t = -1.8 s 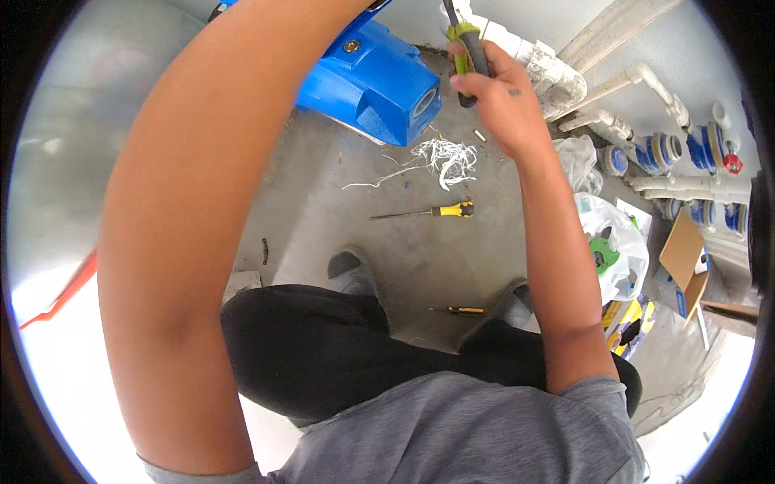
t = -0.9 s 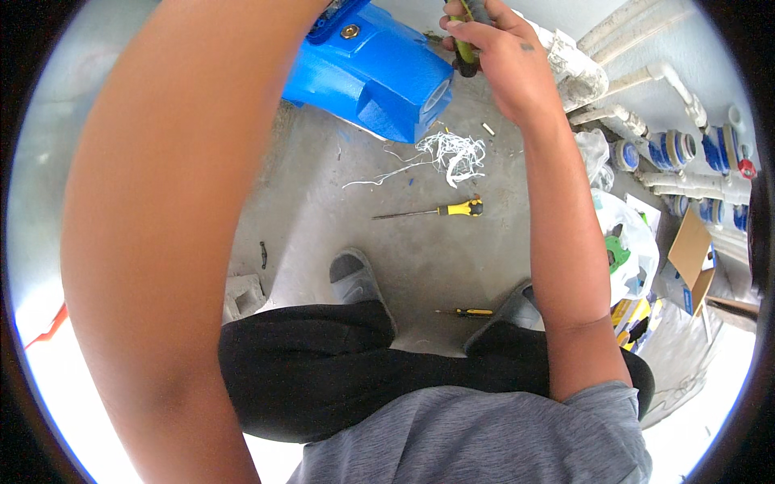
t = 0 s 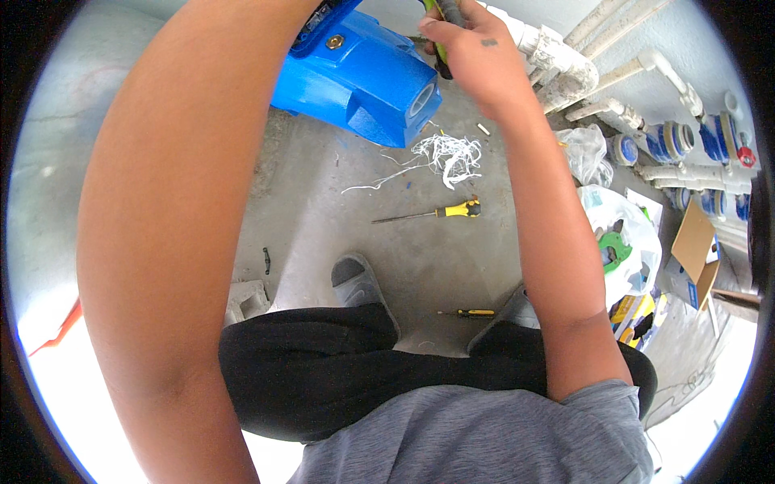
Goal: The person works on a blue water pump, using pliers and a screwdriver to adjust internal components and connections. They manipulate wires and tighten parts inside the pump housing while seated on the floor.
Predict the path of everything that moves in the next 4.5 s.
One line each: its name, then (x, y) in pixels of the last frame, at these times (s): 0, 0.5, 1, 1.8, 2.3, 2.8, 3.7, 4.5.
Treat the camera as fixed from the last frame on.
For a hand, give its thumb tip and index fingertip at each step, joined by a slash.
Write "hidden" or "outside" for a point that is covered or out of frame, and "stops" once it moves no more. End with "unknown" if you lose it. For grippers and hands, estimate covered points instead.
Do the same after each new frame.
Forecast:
needle-nose pliers with green and black handles: (443, 17) (434, 8) (439, 3) (452, 1) (537, 47) (517, 2) (513, 8) (513, 29)
right hand: (431, 28)/(432, 26) (416, 26)/(423, 43) (425, 22)/(435, 42) (441, 4)/(423, 28) (569, 91)/(558, 62) (564, 40)/(545, 13) (555, 48)/(538, 16) (530, 29)/(534, 66)

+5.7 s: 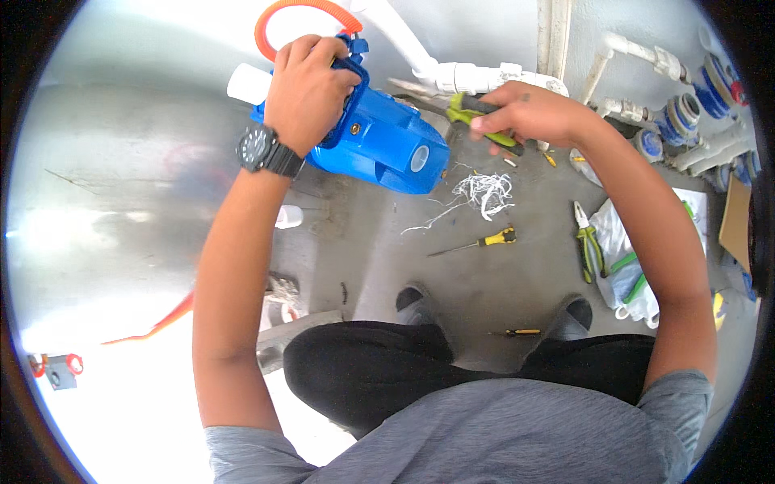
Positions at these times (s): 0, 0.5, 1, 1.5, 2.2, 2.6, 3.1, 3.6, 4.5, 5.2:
needle-nose pliers with green and black handles: (460, 109) (422, 102) (416, 89) (414, 88) (415, 92) (416, 91) (413, 98) (407, 101) (404, 113) (420, 98)
left hand: (343, 87)/(353, 80) (333, 96)/(336, 89) (344, 100)/(340, 93) (338, 99)/(339, 91) (334, 93)/(329, 79) (337, 102)/(338, 83) (332, 98)/(336, 83) (331, 96)/(339, 74) (335, 103)/(341, 76) (338, 94)/(336, 86)
right hand: (472, 124)/(477, 133) (437, 122)/(448, 133) (430, 109)/(444, 117) (429, 105)/(443, 113) (431, 111)/(442, 114) (429, 111)/(447, 118) (432, 121)/(438, 119) (423, 124)/(434, 121) (414, 134)/(427, 130) (434, 121)/(447, 125)

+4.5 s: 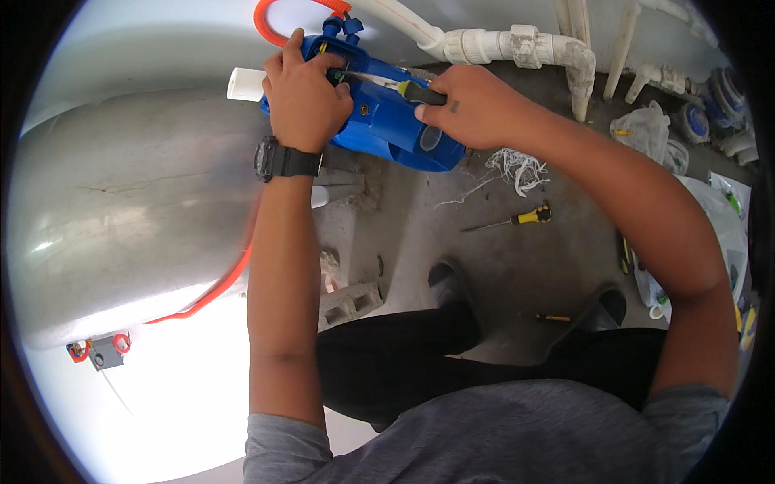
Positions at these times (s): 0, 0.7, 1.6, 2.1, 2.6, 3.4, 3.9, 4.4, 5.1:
needle-nose pliers with green and black handles: (408, 90) (424, 72) (421, 61) (434, 67) (421, 71) (449, 81) (451, 85) (425, 76) (421, 73)
left hand: (339, 86)/(341, 58) (341, 76)/(340, 68) (337, 80)/(341, 71) (342, 77)/(348, 69) (348, 74)/(344, 72) (343, 56)/(324, 56) (339, 65)/(334, 58) (337, 79)/(340, 65) (336, 79)/(342, 60)
right hand: (419, 112)/(437, 106) (440, 96)/(459, 98) (431, 78)/(450, 88) (442, 85)/(461, 96) (434, 96)/(452, 90) (462, 109)/(478, 104) (461, 112)/(476, 113) (440, 97)/(449, 95) (436, 94)/(451, 101)

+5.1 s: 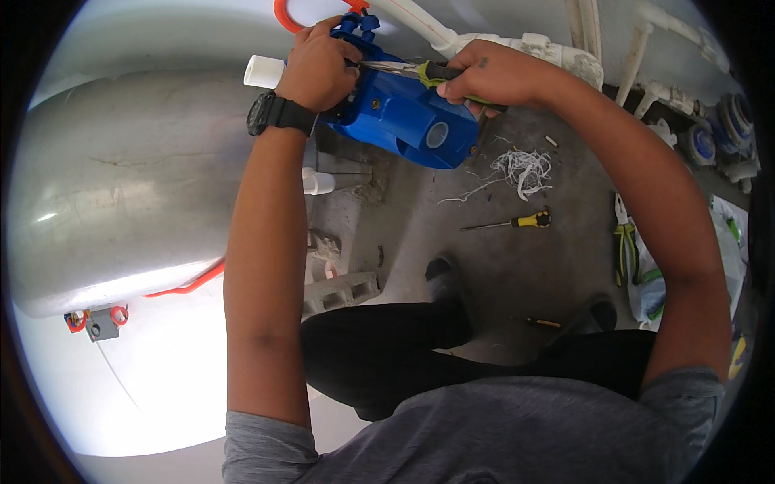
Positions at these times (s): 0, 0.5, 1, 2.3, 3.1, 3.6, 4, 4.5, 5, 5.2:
needle-nose pliers with green and black handles: (431, 74) (411, 80) (401, 93) (378, 100) (382, 98) (400, 80) (409, 88) (406, 93) (399, 89) (401, 88)
left hand: (350, 73)/(357, 55) (340, 73)/(362, 45) (342, 68)/(359, 48) (334, 64)/(361, 42) (335, 64)/(363, 43) (338, 67)/(363, 44) (337, 67)/(358, 44) (338, 66)/(360, 44) (340, 64)/(361, 43) (340, 59)/(358, 46)
right hand: (444, 95)/(458, 103) (414, 106)/(435, 93) (400, 126)/(427, 117) (382, 148)/(384, 137) (384, 136)/(406, 136) (419, 105)/(434, 98) (419, 112)/(441, 109) (408, 116)/(432, 117) (412, 115)/(429, 117) (417, 113)/(431, 112)

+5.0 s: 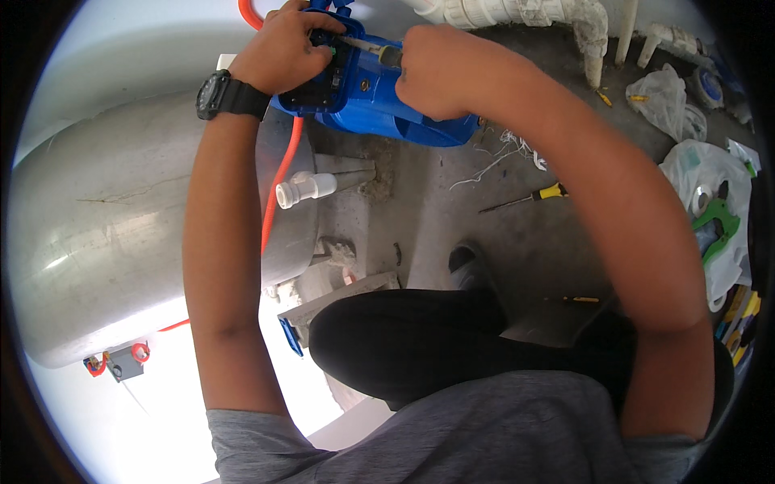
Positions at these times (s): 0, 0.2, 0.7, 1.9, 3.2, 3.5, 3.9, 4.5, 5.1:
needle-nose pliers with green and black handles: (389, 56) (391, 53) (616, 57) (606, 229) stops
small black and yellow screwdriver: (575, 299) (575, 299) (575, 299) (394, 51) (335, 83) (341, 81) (346, 88) (340, 76) (339, 76)
left hand: (318, 47)/(338, 21) (318, 42)/(335, 26) (321, 35)/(330, 31) (327, 17)/(315, 15) (330, 21)/(327, 16) (331, 21)/(331, 18) (336, 25)/(335, 20) stops
right hand: (410, 83)/(429, 85) (415, 80)/(430, 80) (545, 101)/(557, 105) (388, 86)/(409, 67) (350, 97)/(365, 76) (357, 91)/(375, 82) (354, 92)/(381, 81) (347, 78)/(363, 87) (343, 74)/(356, 88)

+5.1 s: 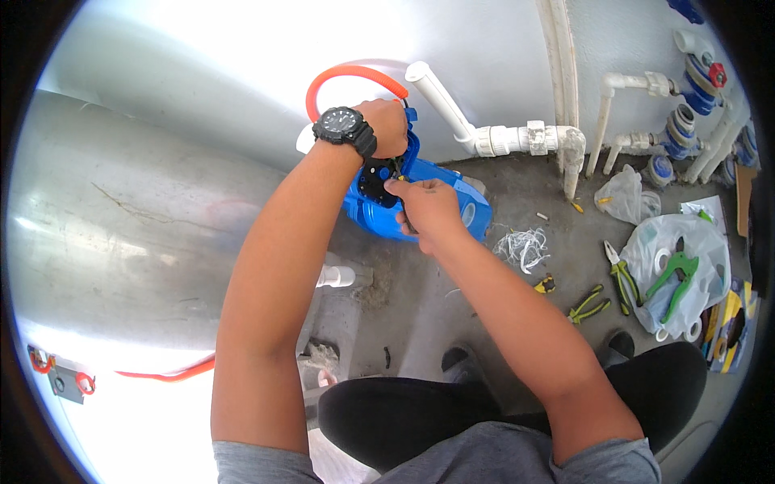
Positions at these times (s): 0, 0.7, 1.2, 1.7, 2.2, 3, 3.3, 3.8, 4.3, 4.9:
small black and yellow screwdriver: (401, 179) (402, 182) (407, 204) (415, 200) (405, 205) (410, 200) (417, 204) (414, 191) (426, 196) (405, 180)
left hand: (391, 137)/(388, 135) (389, 136)/(391, 136) (388, 138)/(393, 137) (387, 139)/(394, 138) (391, 139)/(388, 139) (387, 144)/(392, 141) (397, 148)/(391, 140) (404, 148)/(404, 133) (401, 149)/(401, 138) (399, 144)/(397, 143)
right hand: (397, 179)/(403, 193) (392, 180)/(400, 194) (399, 176)/(402, 197) (405, 170)/(405, 191) (397, 179)/(400, 196) (405, 170)/(399, 191) (402, 172)/(404, 193) (404, 176)/(414, 190) (416, 168)/(408, 188) (399, 179)/(410, 198)

